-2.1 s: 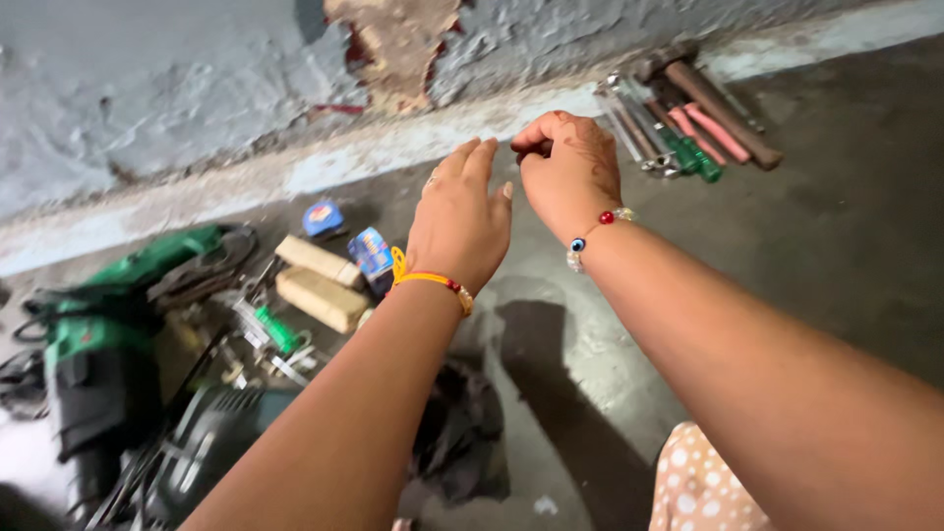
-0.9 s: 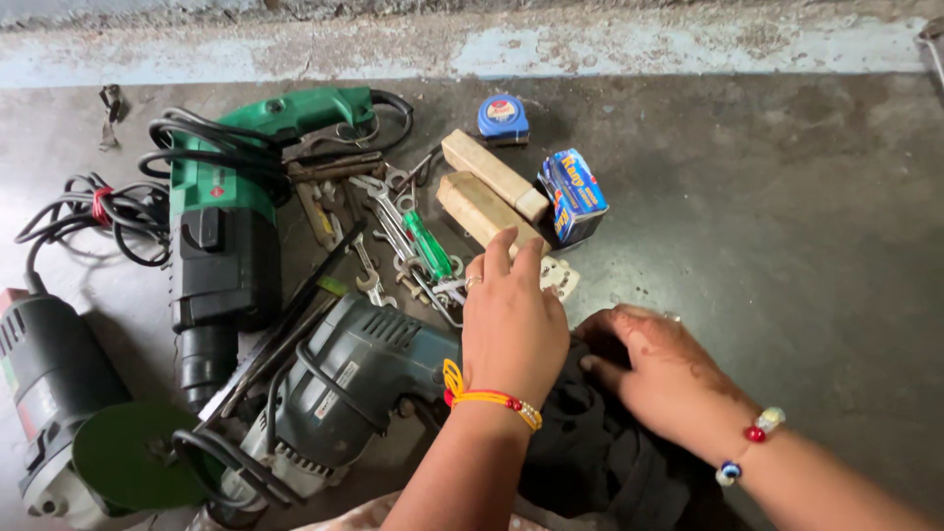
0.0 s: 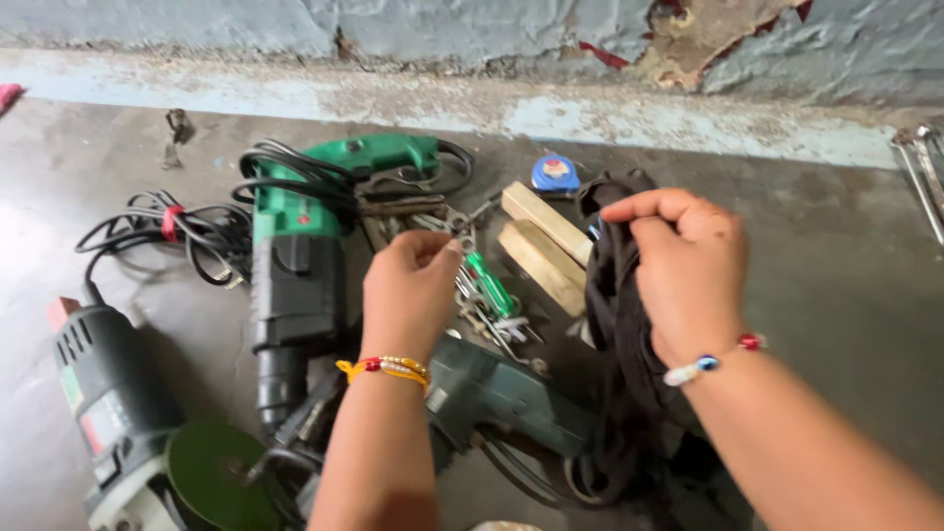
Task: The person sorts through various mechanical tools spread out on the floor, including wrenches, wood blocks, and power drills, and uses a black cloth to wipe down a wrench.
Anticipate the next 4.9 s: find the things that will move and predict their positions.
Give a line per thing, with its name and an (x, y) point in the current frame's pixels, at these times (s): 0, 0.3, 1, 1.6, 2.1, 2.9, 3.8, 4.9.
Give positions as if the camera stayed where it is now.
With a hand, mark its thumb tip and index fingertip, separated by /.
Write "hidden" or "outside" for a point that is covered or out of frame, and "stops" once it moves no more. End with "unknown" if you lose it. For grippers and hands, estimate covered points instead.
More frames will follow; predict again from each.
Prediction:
black cloth: (619, 347) (577, 345) (627, 338) stops
shiny silver open-end wrench: hidden hidden (449, 253) (511, 246) (464, 292) (461, 276) (518, 215) (474, 262)
left hand: (454, 246)/(443, 245) (436, 237)/(437, 236) (395, 244)/(392, 238) (434, 295)/(424, 292) (436, 299)/(435, 293) (392, 264)/(392, 264) (453, 298)/(430, 298) (431, 291)/(413, 289)
right hand: (637, 221)/(613, 216) (511, 226)/(509, 211) (455, 286)/(476, 263) (506, 260)/(511, 269) (457, 326)/(471, 286) (474, 311)/(491, 303) (504, 227)/(522, 213) (504, 249)/(507, 260)

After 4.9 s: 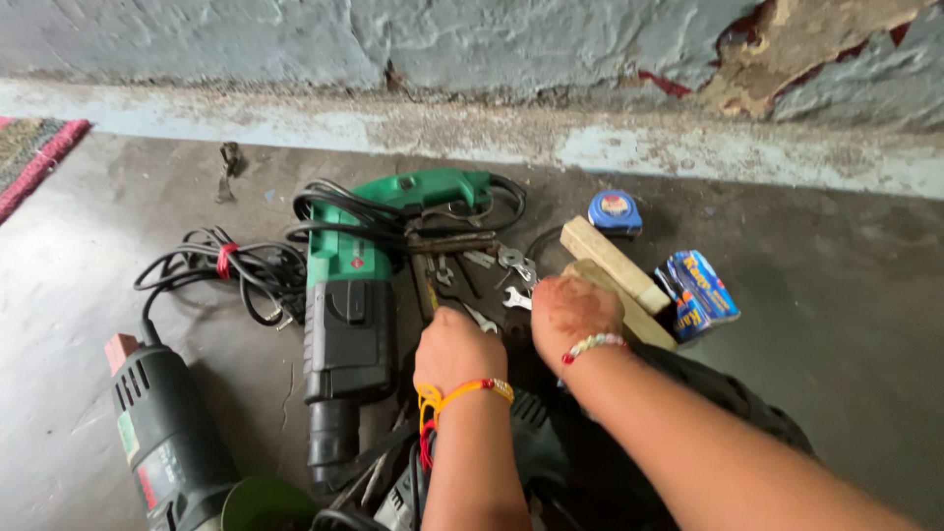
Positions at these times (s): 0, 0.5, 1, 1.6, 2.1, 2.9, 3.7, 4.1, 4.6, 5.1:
dark steel open-end wrench: hidden hidden hidden hidden (712, 380) (766, 414) (786, 408) (775, 403) (772, 391) (748, 396)
shiny silver open-end wrench: (522, 301) (654, 321) (731, 295) (817, 295) outside outside outside stops
silver wrench with red marking: hidden (634, 282) (643, 250) (693, 254) (895, 370) hidden (786, 327) stops
left hand: (479, 336)/(459, 332) (466, 331)/(462, 334) (486, 315)/(470, 318) (454, 297)/(441, 303) (732, 398)/(703, 392) (776, 436)/(768, 425) (733, 412)/(739, 416) (744, 406)/(737, 400) (739, 402)/(708, 383) (766, 403)/(735, 390)
right hand: (557, 291)/(558, 301) (623, 334)/(654, 330) (645, 314)/(671, 316) (696, 318)/(711, 323) (941, 468)/outside (813, 450)/(802, 451) (809, 443)/(773, 412) (789, 447)/(774, 414) (806, 429)/(780, 426) (822, 441)/(795, 429)

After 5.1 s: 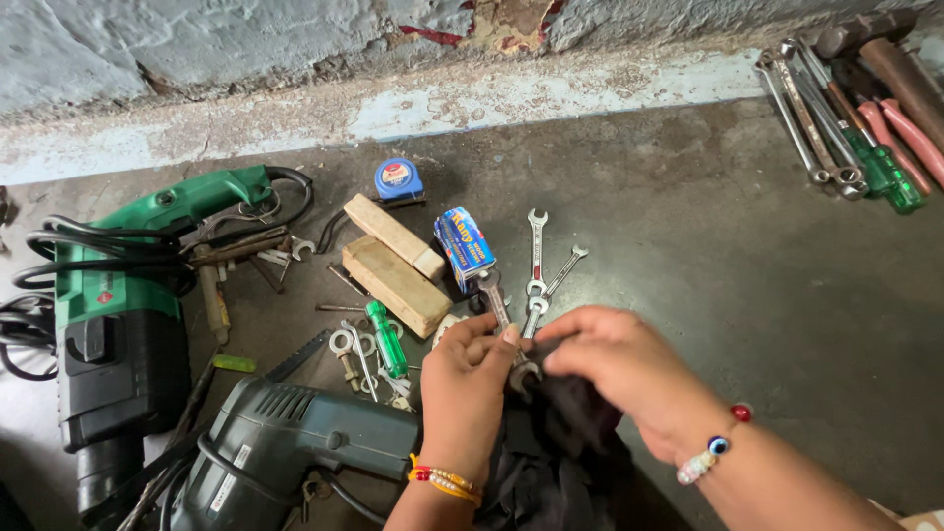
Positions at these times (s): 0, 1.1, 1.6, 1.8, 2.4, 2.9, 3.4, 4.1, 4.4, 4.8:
black cloth: (558, 457) (558, 482) (547, 477) (548, 475) (534, 488) (544, 435) (550, 450) (559, 406) (562, 427) (558, 420)
dark steel open-end wrench: (504, 327) (588, 332) (569, 291) (580, 293) (468, 328) (451, 335) (501, 337) (509, 330) (515, 343) (484, 331)
shiny silver open-end wrench: (529, 327) (529, 327) (529, 327) (529, 327) (529, 327) (529, 327) (529, 327) (539, 339) (523, 344) (506, 350)
left hand: (511, 331)/(502, 323) (567, 359)/(559, 310) (542, 348)/(507, 288) (521, 337)/(512, 292) (445, 302)/(462, 293) (441, 308)/(444, 296) (524, 380)/(491, 316) (536, 361)/(500, 319) (545, 363)/(512, 320) (519, 332)/(484, 309)
right hand: (552, 357)/(540, 349) (589, 303)/(637, 271) (549, 335)/(568, 294) (550, 327)/(558, 297) (509, 374)/(513, 325) (592, 292)/(607, 279) (569, 381)/(552, 363) (569, 305)/(560, 287) (565, 306)/(555, 316) (581, 299)/(576, 313)

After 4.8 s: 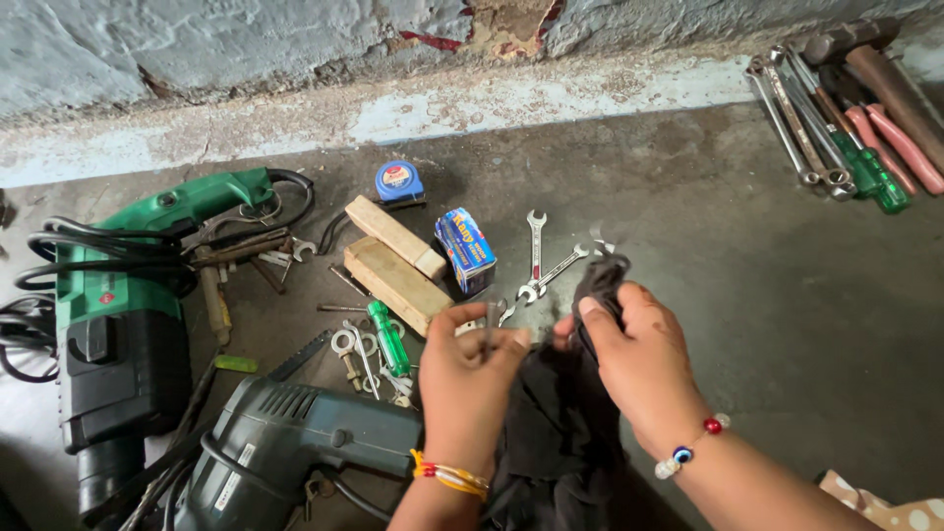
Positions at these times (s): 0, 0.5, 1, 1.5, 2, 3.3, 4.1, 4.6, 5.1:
black cloth: (563, 420) (533, 426) (549, 423) (551, 433) (577, 426) (577, 426) hidden hidden hidden
dark steel open-end wrench: (488, 333) (451, 319) (462, 327) (467, 339) (541, 295) (705, 135) (704, 111) (702, 106) (722, 97)
shiny silver open-end wrench: (513, 353) (491, 360) (481, 349) (494, 341) (564, 277) (739, 124) (744, 91) (729, 89) (740, 89)
left hand: (523, 334)/(488, 311) (487, 315)/(474, 310) (473, 310)/(485, 311) (489, 332)/(481, 313) (552, 283)/(554, 265) (703, 187)/(714, 166) (705, 153)/(704, 141) (702, 153)/(703, 139) (711, 148)/(720, 136)
right hand: (585, 301)/(579, 314) (510, 394)/(511, 379) (534, 360)/(517, 358) (590, 367)/(592, 323) (589, 321)/(571, 291) (721, 193)/(721, 160) (724, 154)/(727, 139) (714, 165)/(713, 137) (722, 159)/(726, 136)

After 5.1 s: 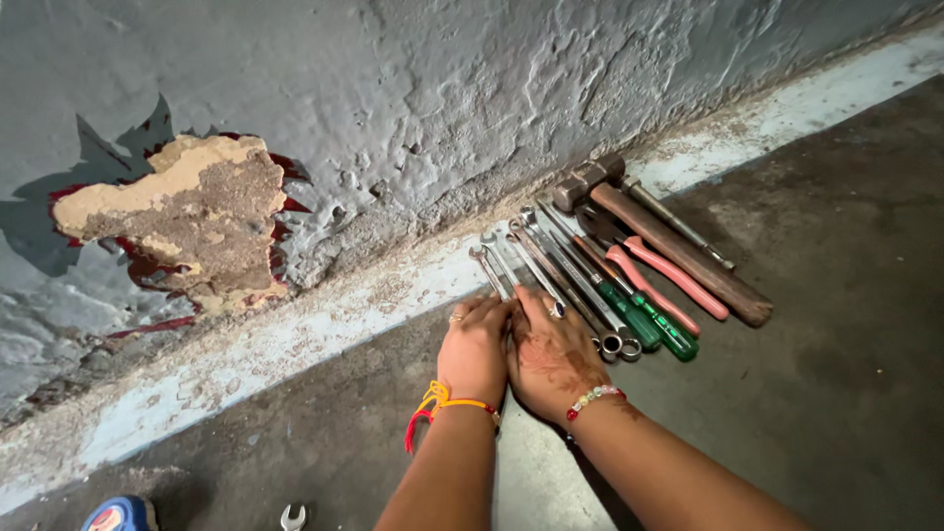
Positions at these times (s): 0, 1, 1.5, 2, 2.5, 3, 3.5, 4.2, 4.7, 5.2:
silver wrench with red marking: (292, 521) (292, 521) (292, 521) (292, 521) (292, 521) (292, 521) (292, 521) (292, 521) outside outside
left hand: (506, 324)/(512, 307) (504, 311)/(501, 293) (508, 319)/(507, 297) (509, 324)/(509, 307) (506, 325)/(506, 306) (510, 328)/(508, 304) (484, 362)/(463, 318) outside outside outside
right hand: (516, 339)/(516, 307) (523, 326)/(526, 284) (526, 332)/(531, 285) (538, 330)/(542, 314) (535, 327)/(538, 315) (527, 328)/(525, 297) (493, 360)/(482, 337) outside/(377, 493) outside outside

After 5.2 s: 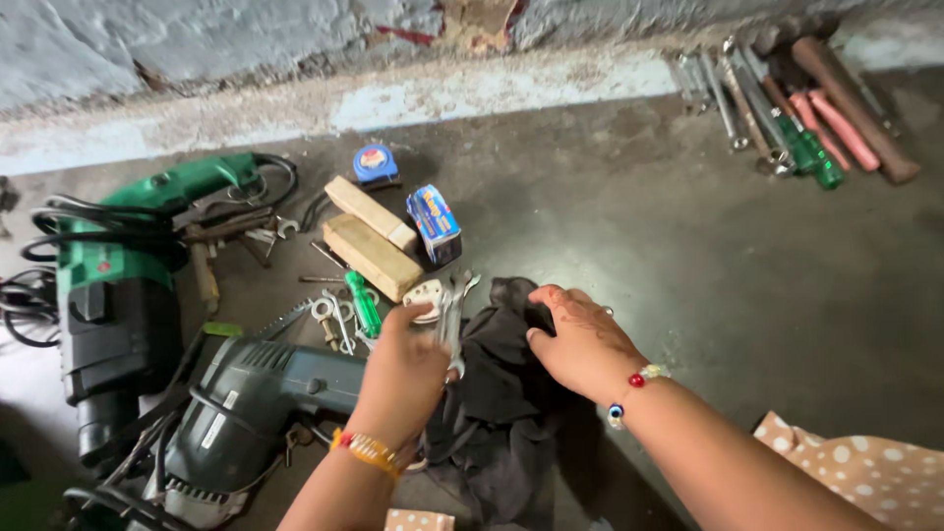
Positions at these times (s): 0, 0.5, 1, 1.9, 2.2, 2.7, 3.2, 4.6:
black cloth: (499, 406) (511, 393) (501, 412) (528, 377) (525, 386) (510, 397) (522, 386) (502, 400)
silver wrench with red marking: (448, 324) (472, 304) (456, 275) (515, 286) (519, 293) (511, 271) (533, 267) (446, 281)
small thin silver wrench: (460, 299) (477, 302) (492, 298) (525, 289) (529, 297) (527, 265) (557, 232) hidden
left hand: (446, 349)/(434, 307) (488, 343)/(463, 304) (467, 320)/(457, 310) (500, 296)/(508, 298) (507, 306)/(520, 316) (493, 299)/(511, 295) (527, 312)/(532, 316) (443, 271)/(468, 283)
right hand: (536, 336)/(537, 298) (535, 318)/(527, 299) (501, 316)/(492, 300) (562, 229)/(547, 229) (566, 245)/(542, 244) (533, 271)/(513, 252) (549, 251)/(520, 269) (493, 339)/(494, 300)

